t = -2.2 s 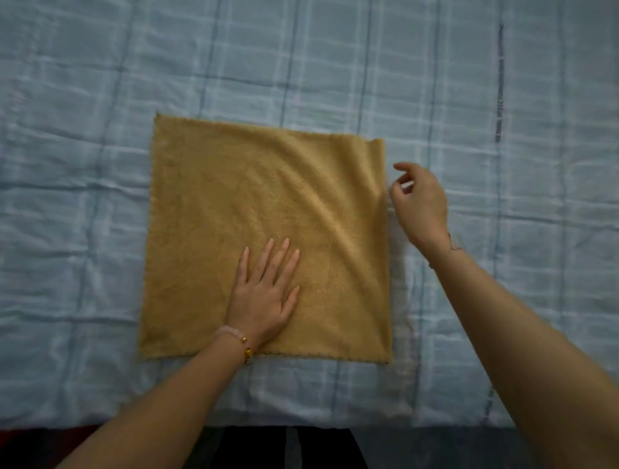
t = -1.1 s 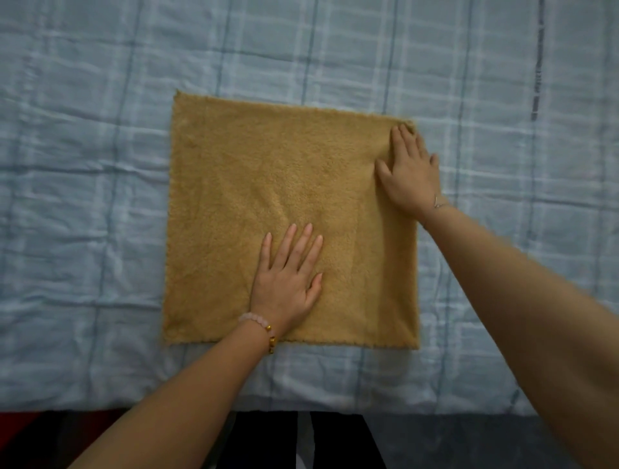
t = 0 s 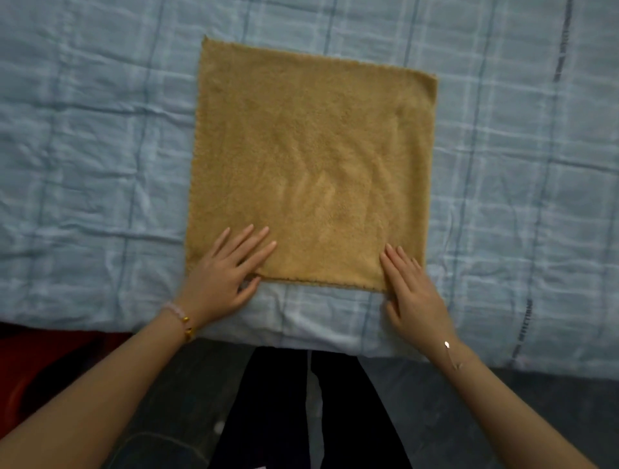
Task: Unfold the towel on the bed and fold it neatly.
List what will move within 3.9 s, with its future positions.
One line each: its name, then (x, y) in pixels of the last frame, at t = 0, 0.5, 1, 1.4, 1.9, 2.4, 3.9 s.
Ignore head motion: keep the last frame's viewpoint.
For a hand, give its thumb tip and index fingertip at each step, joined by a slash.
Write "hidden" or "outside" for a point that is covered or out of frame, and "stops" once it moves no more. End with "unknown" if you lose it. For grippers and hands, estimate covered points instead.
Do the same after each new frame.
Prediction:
mustard yellow towel: (311, 169) (314, 168) (313, 168) (314, 152) (318, 132) (317, 125) (319, 116)
left hand: (259, 273)/(273, 239) (215, 259)/(236, 238) (204, 252)/(211, 243) (207, 176)/(206, 179) (205, 81)/(207, 84) (217, 30)/(213, 42) (261, 160)/(252, 111)
right hand: (391, 295)/(383, 254) (405, 280)/(387, 252) (416, 269)/(397, 254) (426, 201)/(421, 196) (438, 102)/(435, 107) (434, 67)/(430, 75) (383, 150)/(405, 119)

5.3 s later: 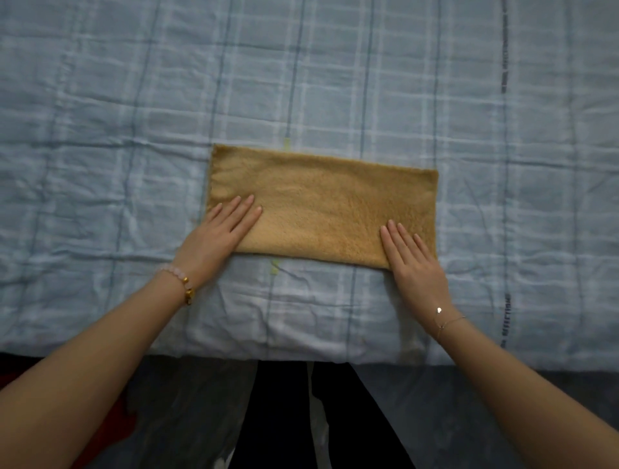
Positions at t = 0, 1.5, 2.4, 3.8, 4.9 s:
mustard yellow towel: (322, 208) (324, 189) (326, 189) (327, 179) (391, 192)
left hand: (224, 234)/(255, 208) (213, 172)/(206, 173) (258, 212)/(260, 171) (294, 184)/(270, 171) (366, 179)/(337, 164)
right hand: (403, 257)/(388, 230) (432, 168)/(442, 159) (380, 198)/(389, 171) (320, 212)/(319, 173) (424, 189)/(443, 192)

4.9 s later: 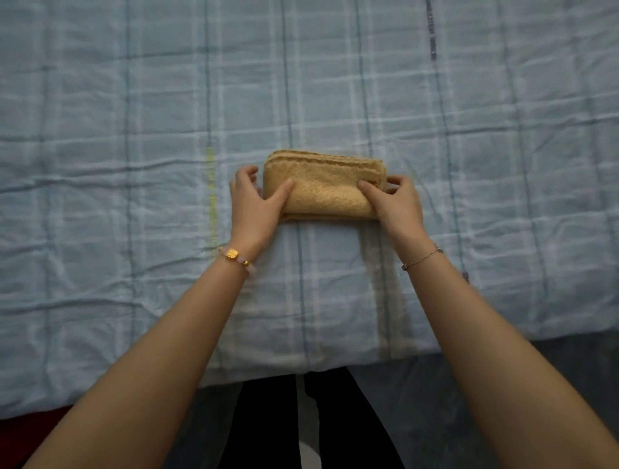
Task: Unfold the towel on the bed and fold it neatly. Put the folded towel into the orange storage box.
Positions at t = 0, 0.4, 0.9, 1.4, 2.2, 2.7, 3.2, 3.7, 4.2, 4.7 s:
mustard yellow towel: (325, 187) (331, 168) hidden hidden hidden hidden hidden hidden hidden hidden
left hand: (291, 179)/(262, 167) (290, 160)/(287, 166) unknown
right hand: (358, 178)/(384, 177) (375, 158)/(370, 172) unknown

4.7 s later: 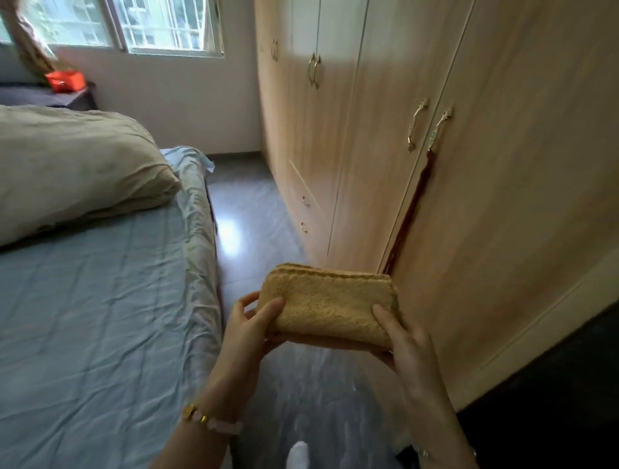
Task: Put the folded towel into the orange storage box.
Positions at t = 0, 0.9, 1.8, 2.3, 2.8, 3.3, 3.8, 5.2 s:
mustard yellow towel: (329, 307) (283, 161) (257, 111) (232, 86) (217, 76) (196, 71) (163, 60) (81, 60)
left hand: (280, 297)/(269, 288) (265, 159)/(252, 164) (242, 112)/(237, 115) (219, 83)/(214, 89) (205, 73)/(202, 77) (183, 69)/(182, 73) (150, 58)/(150, 61) (73, 60)/(71, 64)
right hand: (375, 305)/(369, 299) (305, 153)/(302, 156) (272, 104)/(269, 107) (244, 81)/(244, 86) (227, 70)/(227, 76) (204, 66)/(203, 70) (171, 56)/(169, 59) (85, 55)/(84, 57)

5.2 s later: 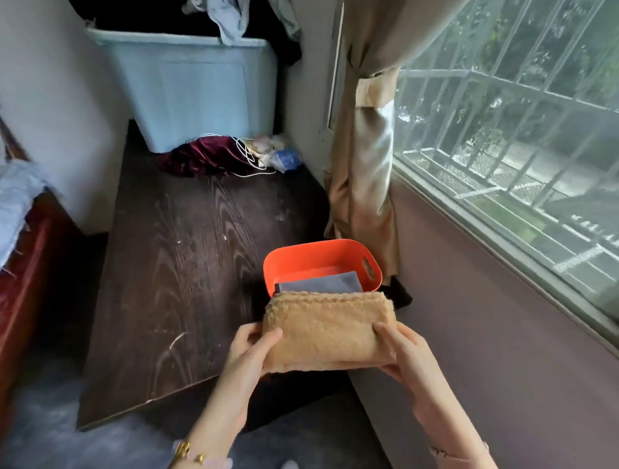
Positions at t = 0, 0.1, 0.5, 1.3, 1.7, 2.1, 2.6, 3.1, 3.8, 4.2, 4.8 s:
mustard yellow towel: (329, 332) (327, 299) (318, 239) (339, 245) (342, 243) (329, 241) (311, 232) (329, 254) (325, 274) (321, 278) (326, 275)
left hand: (279, 326)/(276, 321) (281, 296)/(276, 294) (287, 239)/(279, 237) (307, 253)/(296, 249) (359, 217)/(341, 190) (322, 217)/(308, 204) (289, 213)/(278, 211) (297, 257)/(289, 253) (298, 267)/(280, 260) (290, 278)/(277, 272) (307, 283)/(294, 258)
right hand: (377, 322)/(366, 318) (371, 292)/(362, 288) (350, 239)/(344, 241) (364, 235)/(358, 238) (349, 213)/(343, 196) (353, 219)/(344, 216) (340, 251)/(329, 237) (352, 238)/(350, 243) (347, 262)/(348, 266) stops

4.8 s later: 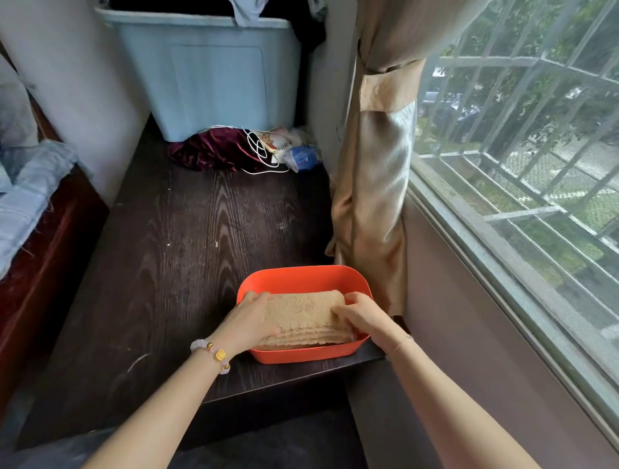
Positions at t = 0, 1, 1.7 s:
left hand: (281, 326)/(273, 289) (292, 326)/(293, 287) (251, 285)/(256, 277)
right hand: (334, 308)/(338, 307) (327, 318)/(326, 290) (338, 304)/(331, 292)

